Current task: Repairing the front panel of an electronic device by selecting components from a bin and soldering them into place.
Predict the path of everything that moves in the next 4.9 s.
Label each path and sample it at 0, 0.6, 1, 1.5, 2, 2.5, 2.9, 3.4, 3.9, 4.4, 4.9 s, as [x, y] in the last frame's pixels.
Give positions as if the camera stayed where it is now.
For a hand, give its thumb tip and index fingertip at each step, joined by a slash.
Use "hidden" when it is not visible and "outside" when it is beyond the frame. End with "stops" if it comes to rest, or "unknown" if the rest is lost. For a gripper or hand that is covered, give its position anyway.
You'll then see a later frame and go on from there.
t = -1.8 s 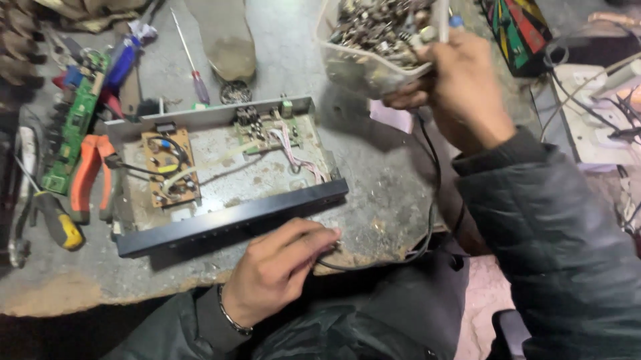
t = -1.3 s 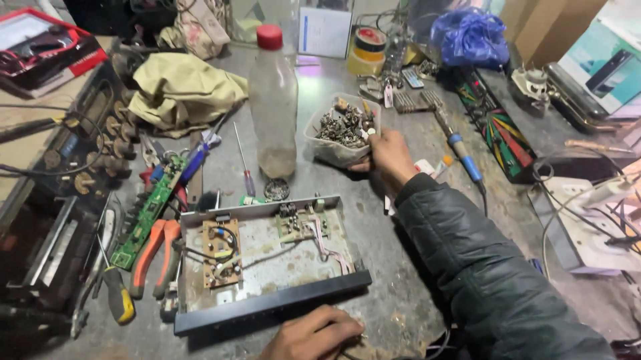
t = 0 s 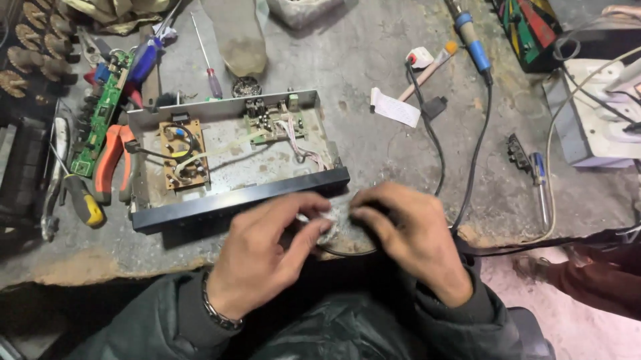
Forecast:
open set-top box with black front panel: [236, 160] [228, 156] [226, 153] [223, 164] [227, 167] [231, 164] stops
long thin metal screw: hidden hidden hidden [356, 193] [356, 211] [351, 223] [346, 234] [349, 226] [358, 221] [369, 212] [380, 204]
left hand: [324, 222]/[325, 204] [319, 190]/[321, 155] [321, 187]/[313, 142] [305, 206]/[300, 193] [317, 195]/[310, 172] [332, 235]/[337, 230] [339, 234]/[345, 226] [350, 235]/[341, 229] [352, 224]/[346, 222] [366, 205]/[342, 226] [382, 209]/[373, 204]
right hand: [353, 211]/[353, 211] [353, 193]/[356, 170] [348, 183]/[350, 160] [363, 191]/[363, 172] [368, 196]/[365, 197] [357, 219]/[356, 213] [364, 240]/[363, 240] [364, 226]/[357, 230] [369, 220]/[363, 224] [379, 212]/[374, 215] [388, 207]/[381, 210]

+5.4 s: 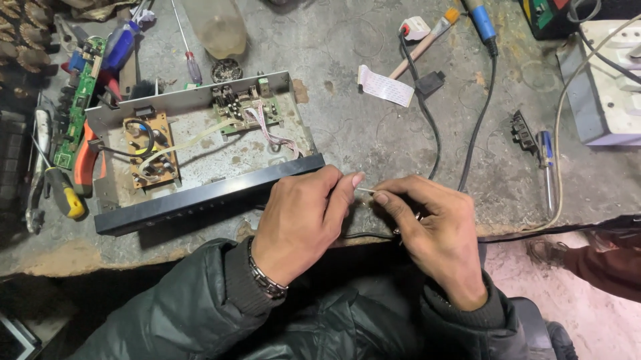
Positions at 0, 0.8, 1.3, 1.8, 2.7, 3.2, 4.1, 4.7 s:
open set-top box with black front panel: [203, 151] [202, 151] [196, 158] [185, 164] [195, 160] [188, 151] [196, 161] [193, 158]
long thin metal screw: [366, 190] [315, 185] [323, 183] [320, 197] [323, 180] [332, 172] hidden hidden
left hand: [357, 180]/[327, 205] [277, 194]/[269, 160] [271, 191]/[270, 193] [272, 199]/[274, 207] [275, 200]/[273, 182] [276, 175]/[266, 146] [286, 193]/[284, 208] [272, 188]/[277, 205]
right hand: [380, 192]/[376, 194] [329, 187]/[325, 183] [331, 187]/[328, 182] [328, 196]/[326, 192] [332, 182]/[330, 177] [338, 179]/[338, 173] [351, 169]/[352, 168] [306, 162]/[300, 157]

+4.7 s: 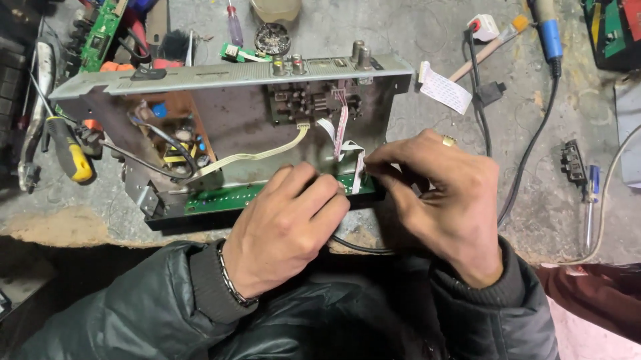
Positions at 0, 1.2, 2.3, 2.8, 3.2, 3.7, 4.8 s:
open set-top box with black front panel: [245, 142] [249, 124] [250, 119] [248, 117] [248, 116] [254, 126] [254, 121]
left hand: [330, 191]/[330, 209] [346, 181]/[330, 164] [335, 180]/[318, 168] [336, 179]/[320, 165] [335, 181]/[321, 166] [340, 178]/[338, 162] [335, 177]/[333, 181]
right hand: [376, 169]/[371, 162] [361, 135]/[350, 134] [356, 137]/[344, 140] [355, 136]/[343, 137] [356, 137]/[343, 137] [361, 139]/[347, 139] [364, 151]/[359, 149]

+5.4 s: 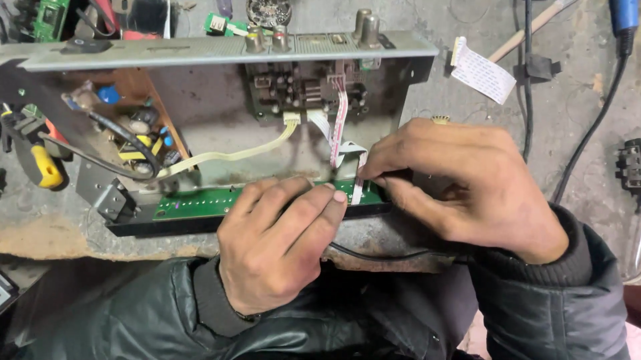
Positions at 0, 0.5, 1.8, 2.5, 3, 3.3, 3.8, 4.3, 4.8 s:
open set-top box with black front panel: [235, 132] [237, 139] [232, 139] [228, 133] [225, 136] [223, 136] [221, 133] [217, 141] [220, 143]
left hand: [332, 204]/[339, 205] [335, 212]/[341, 211] [332, 204]/[333, 224] [318, 229]/[338, 215] [318, 230]/[337, 217] [316, 228]/[336, 215] [305, 223]/[335, 219] [313, 232]/[340, 219] [326, 218]/[342, 210]
right hand: [381, 177]/[370, 177] [380, 191]/[371, 185] [374, 190]/[375, 183] [386, 204]/[362, 180] [394, 206]/[371, 182] [378, 208]/[349, 174] [372, 201]/[364, 182] [385, 191]/[360, 175] [392, 194]/[359, 169]

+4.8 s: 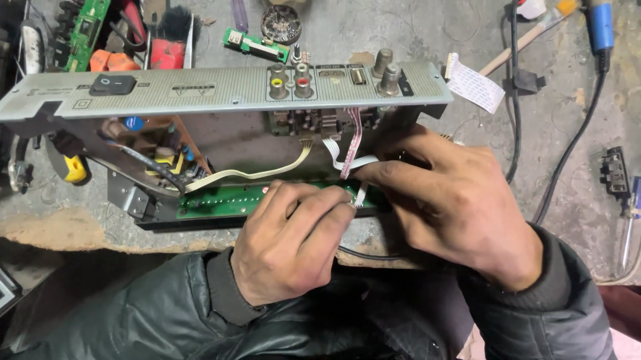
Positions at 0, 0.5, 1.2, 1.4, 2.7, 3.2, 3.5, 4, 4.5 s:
open set-top box with black front panel: [240, 142] [241, 143] [256, 133] [265, 135] [266, 132] [265, 131] [265, 126] [261, 122] [264, 130]
left hand: [333, 211]/[347, 205] [331, 210]/[340, 212] [352, 204]/[348, 200] [368, 222]/[352, 191] [408, 158]/[380, 148] [398, 147]/[380, 138] [393, 139]/[376, 135] [381, 125]/[367, 140] [410, 241]/[390, 149]
right hand: [393, 192]/[363, 169] [399, 200]/[390, 168] [395, 160]/[384, 156] [402, 157]/[384, 156] [437, 119]/[407, 135] [440, 118]/[414, 141] [458, 127]/[412, 140] [447, 149]/[414, 134] [447, 153]/[418, 139]

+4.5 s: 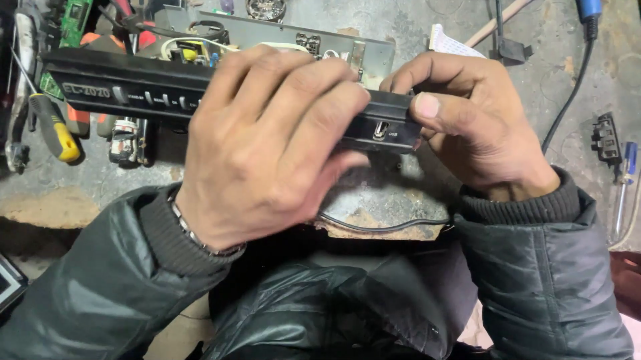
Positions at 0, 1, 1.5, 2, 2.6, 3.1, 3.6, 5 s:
left hand: [369, 168]/[357, 93] [360, 151]/[346, 121] [365, 155]/[351, 121] [372, 147]/[357, 120] [360, 155]/[338, 116] [350, 162]/[332, 121] [346, 158]/[331, 122] [334, 79]/[324, 79]
right hand: [417, 102]/[395, 99] [424, 109]/[399, 106] [424, 94]/[395, 104] [422, 93]/[398, 103] [432, 122]/[462, 98] [396, 140]/[430, 127] [395, 139]/[432, 124] [393, 124]/[424, 113]

